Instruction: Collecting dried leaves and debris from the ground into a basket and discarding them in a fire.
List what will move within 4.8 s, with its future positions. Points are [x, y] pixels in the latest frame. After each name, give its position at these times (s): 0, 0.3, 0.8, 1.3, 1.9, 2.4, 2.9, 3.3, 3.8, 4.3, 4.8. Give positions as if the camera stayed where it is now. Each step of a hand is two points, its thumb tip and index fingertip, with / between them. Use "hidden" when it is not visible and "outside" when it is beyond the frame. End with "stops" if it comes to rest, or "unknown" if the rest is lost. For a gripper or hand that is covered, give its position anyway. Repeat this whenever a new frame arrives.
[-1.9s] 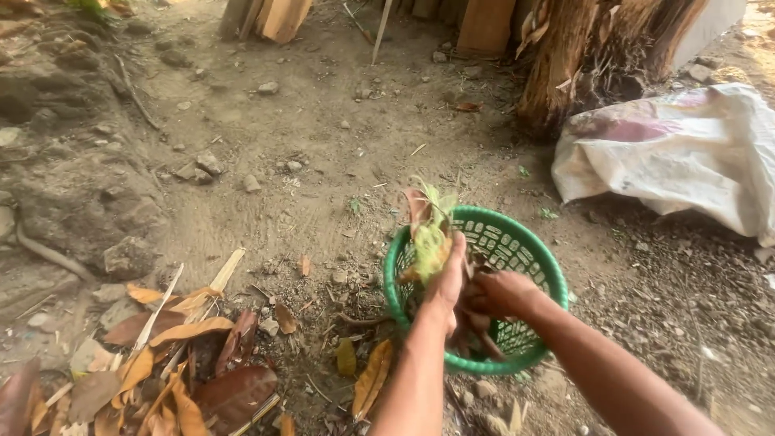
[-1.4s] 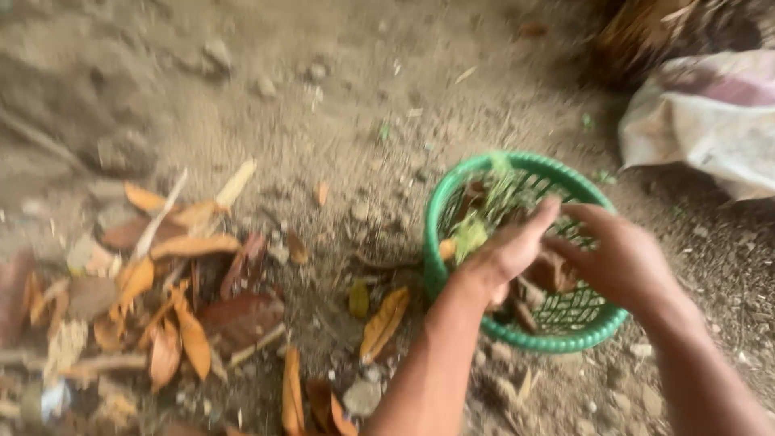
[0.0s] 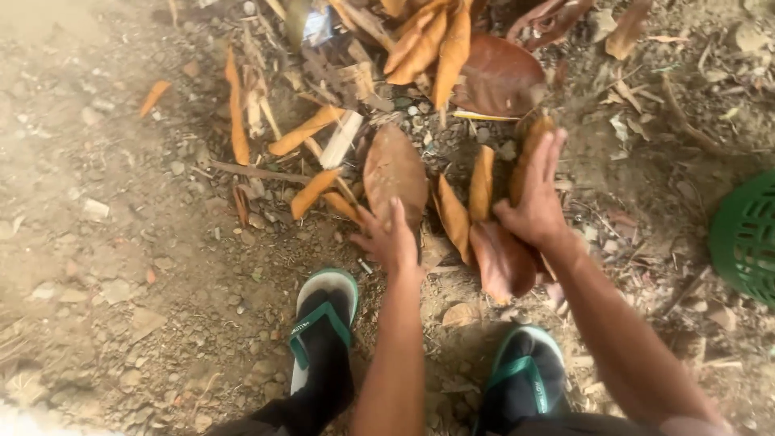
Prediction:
bunch of dried leaves with a large brown leaf: [454, 212] [439, 212] [449, 196] [687, 48] hidden outside outside stops
bunch of orange leaves and sticks: [288, 163] [288, 163] [288, 163] [288, 163] [288, 163] [288, 163] [288, 163] [288, 163] [288, 163] [288, 163] [274, 186]
left hand: [395, 195]/[355, 205] [410, 207]/[390, 207] [427, 199]/[433, 195] [613, 71]/[615, 55] unknown
right hand: [500, 207]/[547, 129] [467, 197]/[471, 155] [443, 200]/[447, 191] [692, 87]/[696, 70] unknown

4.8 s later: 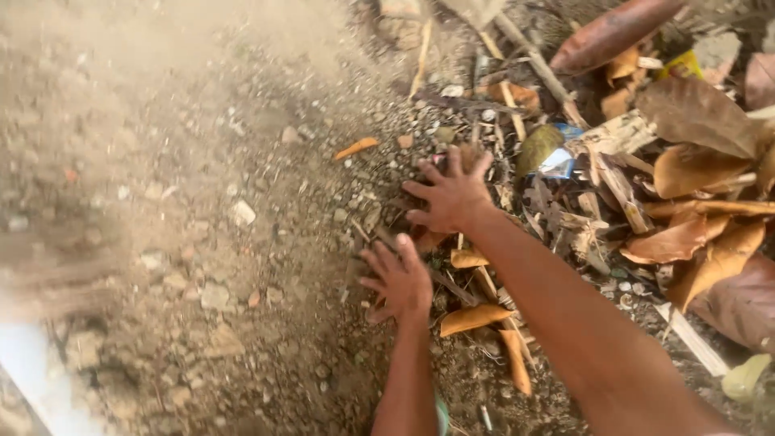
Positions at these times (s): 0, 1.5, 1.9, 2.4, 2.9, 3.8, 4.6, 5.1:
bunch of orange leaves and sticks: [448, 260] [536, 306] [573, 305] outside hidden hidden hidden hidden
left hand: [405, 240]/[370, 244] [537, 299]/[549, 285] [619, 299]/[574, 315] outside unknown
right hand: [404, 222]/[405, 185] [538, 294]/[556, 279] [600, 321]/[601, 300] outside unknown

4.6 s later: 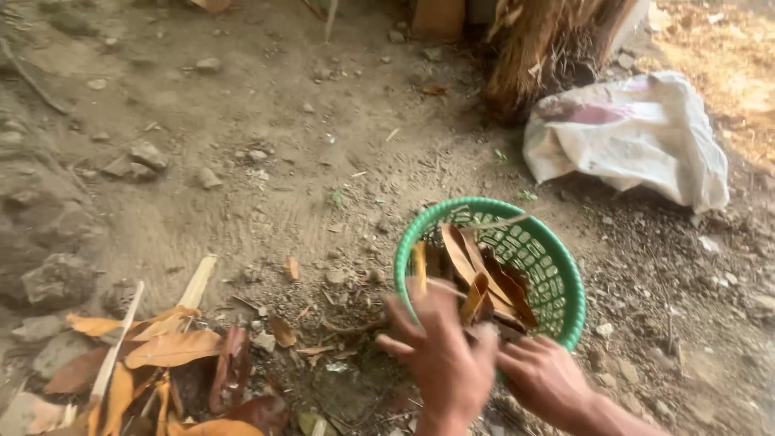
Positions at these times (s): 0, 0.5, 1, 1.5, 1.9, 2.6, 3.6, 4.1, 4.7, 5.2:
green plastic basket: [489, 286] [459, 297] [482, 259] [639, 383] outside outside outside outside outside outside
bunch of orange leaves and sticks: [472, 279] [454, 281] outside hidden hidden hidden hidden hidden hidden outside
left hand: [472, 321]/[420, 285] [441, 359]/[435, 352] outside unknown
right hand: [501, 369]/[504, 369] [493, 372]/[488, 362] outside unknown

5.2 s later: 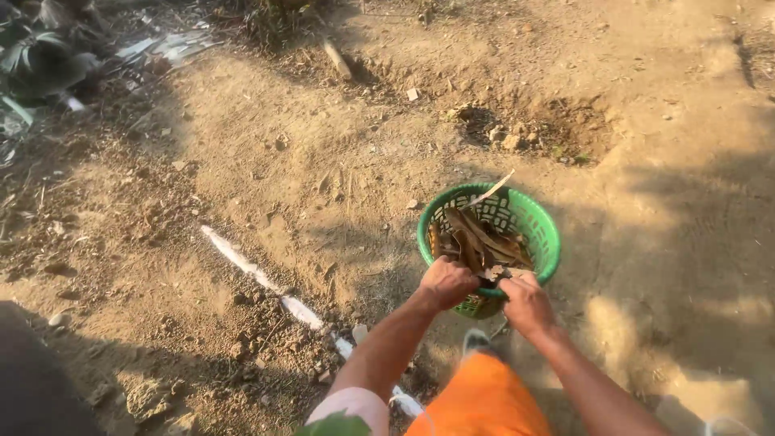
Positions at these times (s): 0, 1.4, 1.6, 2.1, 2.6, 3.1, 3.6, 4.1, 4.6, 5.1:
green plastic basket: [488, 246] [358, 40] [340, 29] outside outside outside outside outside outside outside
bunch of orange leaves and sticks: [481, 245] [354, 40] [335, 29] outside outside outside outside outside outside outside
left hand: [466, 290]/[461, 291] [350, 66]/[347, 69] [336, 51]/[334, 53] [307, 8]/[307, 8] outside outside outside outside outside outside
right hand: [511, 295]/[502, 289] [374, 66]/[375, 68] [358, 50]/[359, 52] outside/[327, 1] outside outside outside outside outside outside

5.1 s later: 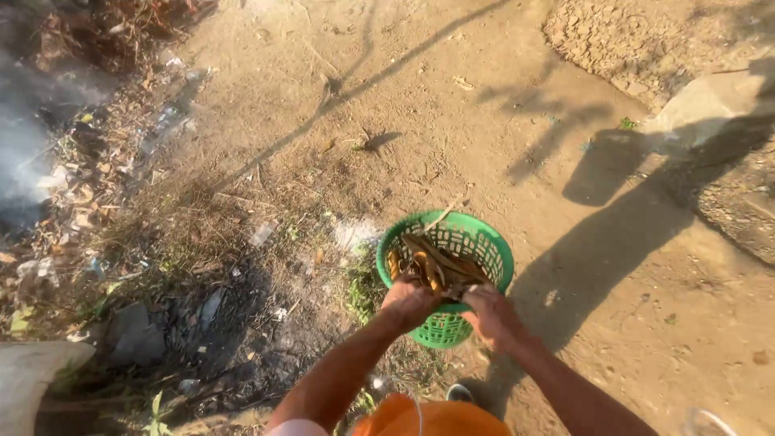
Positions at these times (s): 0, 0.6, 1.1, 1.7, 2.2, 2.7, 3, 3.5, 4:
green plastic basket: [444, 272] [461, 152] [376, 87] [310, 51] [232, 50] [136, 54] [77, 44] [53, 60] outside
bunch of orange leaves and sticks: [436, 265] [453, 150] [371, 86] [305, 52] [229, 55] [134, 58] [73, 49] [44, 64] outside
left hand: [433, 304]/[444, 302] [447, 182]/[445, 185] [370, 116]/[370, 122] [316, 70]/[316, 75] [247, 72]/[246, 79] [155, 74]/[156, 79] [105, 62]/[106, 66] [67, 71]/[71, 78] outside
right hand: [467, 315]/[468, 302] [472, 185]/[474, 179] [393, 110]/[393, 104] [334, 58]/[331, 55] [261, 59]/[260, 61] [167, 56]/[164, 57] [114, 44]/[120, 46] [78, 55]/[72, 56] outside

